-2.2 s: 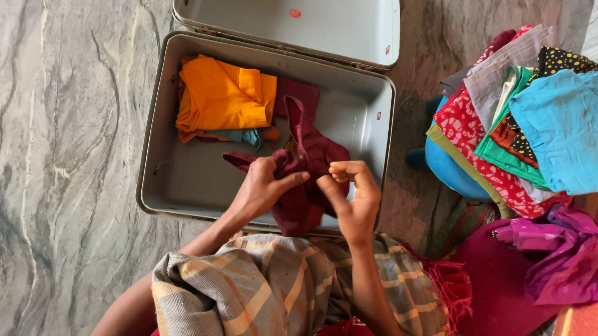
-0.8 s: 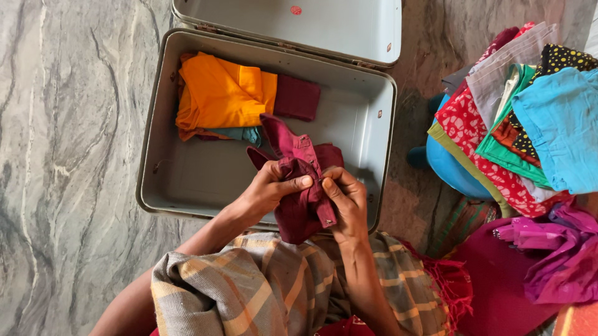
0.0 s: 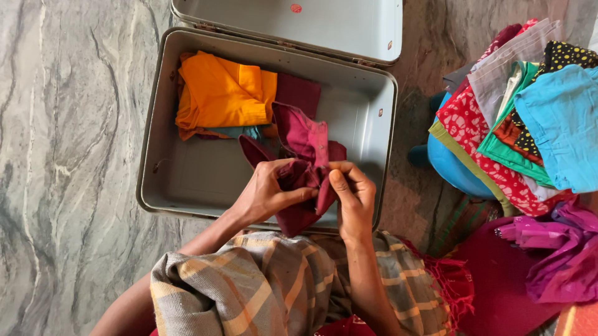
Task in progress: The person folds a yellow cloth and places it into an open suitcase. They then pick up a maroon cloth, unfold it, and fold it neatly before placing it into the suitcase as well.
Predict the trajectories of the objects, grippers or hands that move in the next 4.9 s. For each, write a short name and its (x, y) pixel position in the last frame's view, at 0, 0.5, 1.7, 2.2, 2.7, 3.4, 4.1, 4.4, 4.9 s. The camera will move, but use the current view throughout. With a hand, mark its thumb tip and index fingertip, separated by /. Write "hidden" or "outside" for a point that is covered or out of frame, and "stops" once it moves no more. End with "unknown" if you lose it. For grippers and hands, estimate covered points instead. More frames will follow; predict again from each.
maroon blouse with gold cuffs: (304, 166) (300, 168) (306, 162) (333, 169) (325, 151) (292, 132) (283, 131) (289, 131) (279, 131)
left hand: (313, 192)/(310, 176) (308, 180)/(306, 173) (312, 184)/(308, 172) (283, 191)/(282, 179) (314, 212)/(311, 167) (237, 139)/(243, 139) (244, 138)/(248, 120) (261, 150)/(255, 119) (230, 122)/(236, 106)
right hand: (332, 172)/(329, 168) (323, 179)/(323, 184) (308, 191)/(318, 170) (426, 164)/(419, 167) (361, 160)/(372, 137) (334, 161)/(332, 152) (297, 184)/(305, 178) (312, 172)/(324, 173) (321, 189)/(330, 179)

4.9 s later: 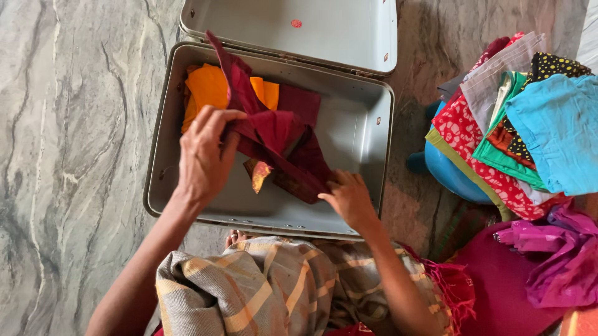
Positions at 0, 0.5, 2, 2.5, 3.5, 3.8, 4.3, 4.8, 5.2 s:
maroon blouse with gold cuffs: (278, 140) (306, 143) (336, 158) (338, 164) (302, 177) (308, 184) (307, 188) (310, 188) (312, 188)
left hand: (233, 131)/(239, 116) (197, 132)/(226, 101) (181, 93)/(203, 86) (158, 109)/(192, 106) (116, 247)/(112, 239) (102, 244)/(108, 241) outside/(7, 247) (172, 265)/(168, 248) (188, 248)/(171, 245)
right hand: (320, 196)/(328, 186) (408, 161)/(406, 139) (502, 172)/(473, 162) (540, 185)/(527, 189) (365, 214)/(359, 206) (366, 214)/(360, 208) (370, 212)/(361, 206) (365, 205)/(356, 202) (365, 210)/(358, 206)

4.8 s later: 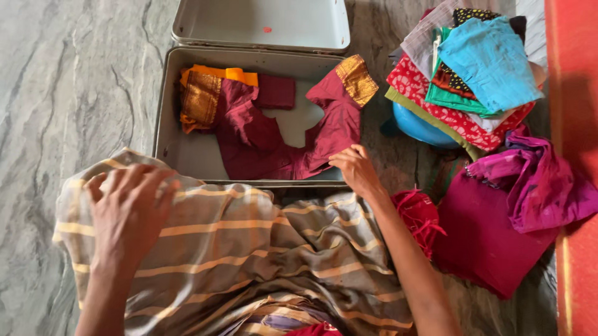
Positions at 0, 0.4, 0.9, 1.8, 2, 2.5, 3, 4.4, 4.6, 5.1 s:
maroon blouse with gold cuffs: (290, 157) (291, 155) (293, 154) (289, 151) (291, 152) (293, 151) (274, 139) (283, 125) (283, 127) (276, 125)
left hand: (166, 189)/(163, 181) (180, 185)/(168, 189) (235, 199)/(225, 195) (279, 178)/(274, 173) (281, 171)/(277, 168) (288, 162)/(282, 158) (252, 141)/(250, 143) (292, 159)/(290, 171) (275, 155)/(292, 166) (279, 150)/(284, 154)
right hand: (340, 165)/(332, 164) (340, 168)/(333, 166) (343, 169)/(334, 169) (325, 168)/(328, 158) (305, 172)/(307, 166) (314, 170)/(311, 169) (300, 144)/(305, 136) (296, 154)/(297, 150) (294, 157)/(294, 156) (309, 150)/(312, 148)

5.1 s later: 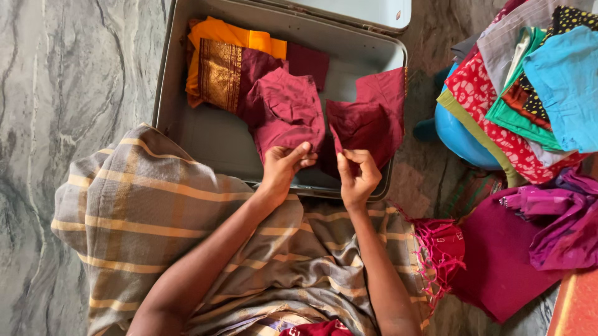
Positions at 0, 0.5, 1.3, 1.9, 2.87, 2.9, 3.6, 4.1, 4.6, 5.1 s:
left hand: (305, 145)/(309, 149) (310, 148)/(313, 151) (312, 150)/(317, 152) (309, 147)/(310, 148) (297, 139)/(299, 153) (295, 137)/(296, 152) (310, 145)/(290, 168) (313, 149)/(301, 169) (319, 152)/(297, 172) (322, 155)/(298, 172)
right hand: (341, 152)/(346, 151) (327, 152)/(329, 149) (326, 150)/(330, 151) (319, 156)/(319, 152) (332, 151)/(331, 143) (332, 153)/(332, 146) (324, 158)/(326, 153) (327, 154)/(331, 151) (327, 155)/(335, 156) (331, 153)/(338, 155)

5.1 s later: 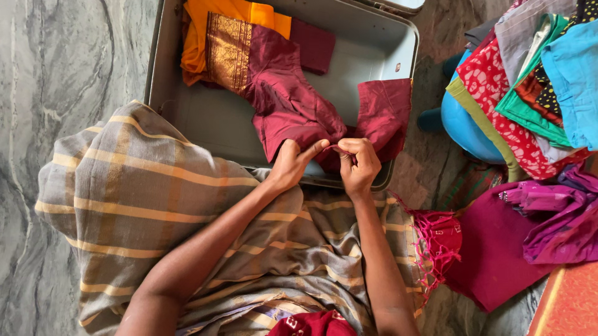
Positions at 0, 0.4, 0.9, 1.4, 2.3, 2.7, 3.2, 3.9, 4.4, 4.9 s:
left hand: (325, 144)/(298, 160) (319, 137)/(312, 150) (317, 135)/(309, 147) (314, 133)/(297, 157) (322, 144)/(324, 146) (321, 143)/(297, 165) (321, 146)/(322, 149) (310, 135)/(320, 140) (312, 132)/(316, 137) (313, 138)/(315, 145)
right hand: (336, 142)/(343, 145) (334, 143)/(339, 142) (322, 153)/(325, 150) (330, 147)/(336, 146) (332, 146)/(341, 148) (331, 148)/(338, 149) (331, 148)/(338, 149) (338, 147)/(345, 144) stops

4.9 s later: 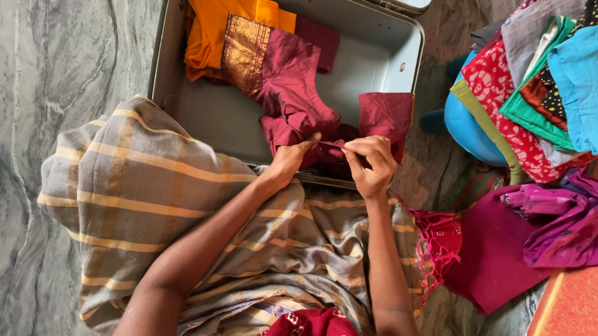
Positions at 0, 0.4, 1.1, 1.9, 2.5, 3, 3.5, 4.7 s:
left hand: (316, 136)/(319, 144) (326, 147)/(326, 152) (327, 142)/(305, 158) (327, 147)/(329, 150) (327, 150)/(330, 150) (324, 144)/(308, 162) (312, 128)/(328, 135) (321, 150)/(329, 148)
right hand: (343, 145)/(350, 147) (350, 141)/(366, 126) (338, 151)/(345, 145) (343, 148)/(352, 143) (345, 148)/(360, 144) (341, 147)/(354, 139) (340, 148)/(344, 142) (338, 149)/(347, 151)

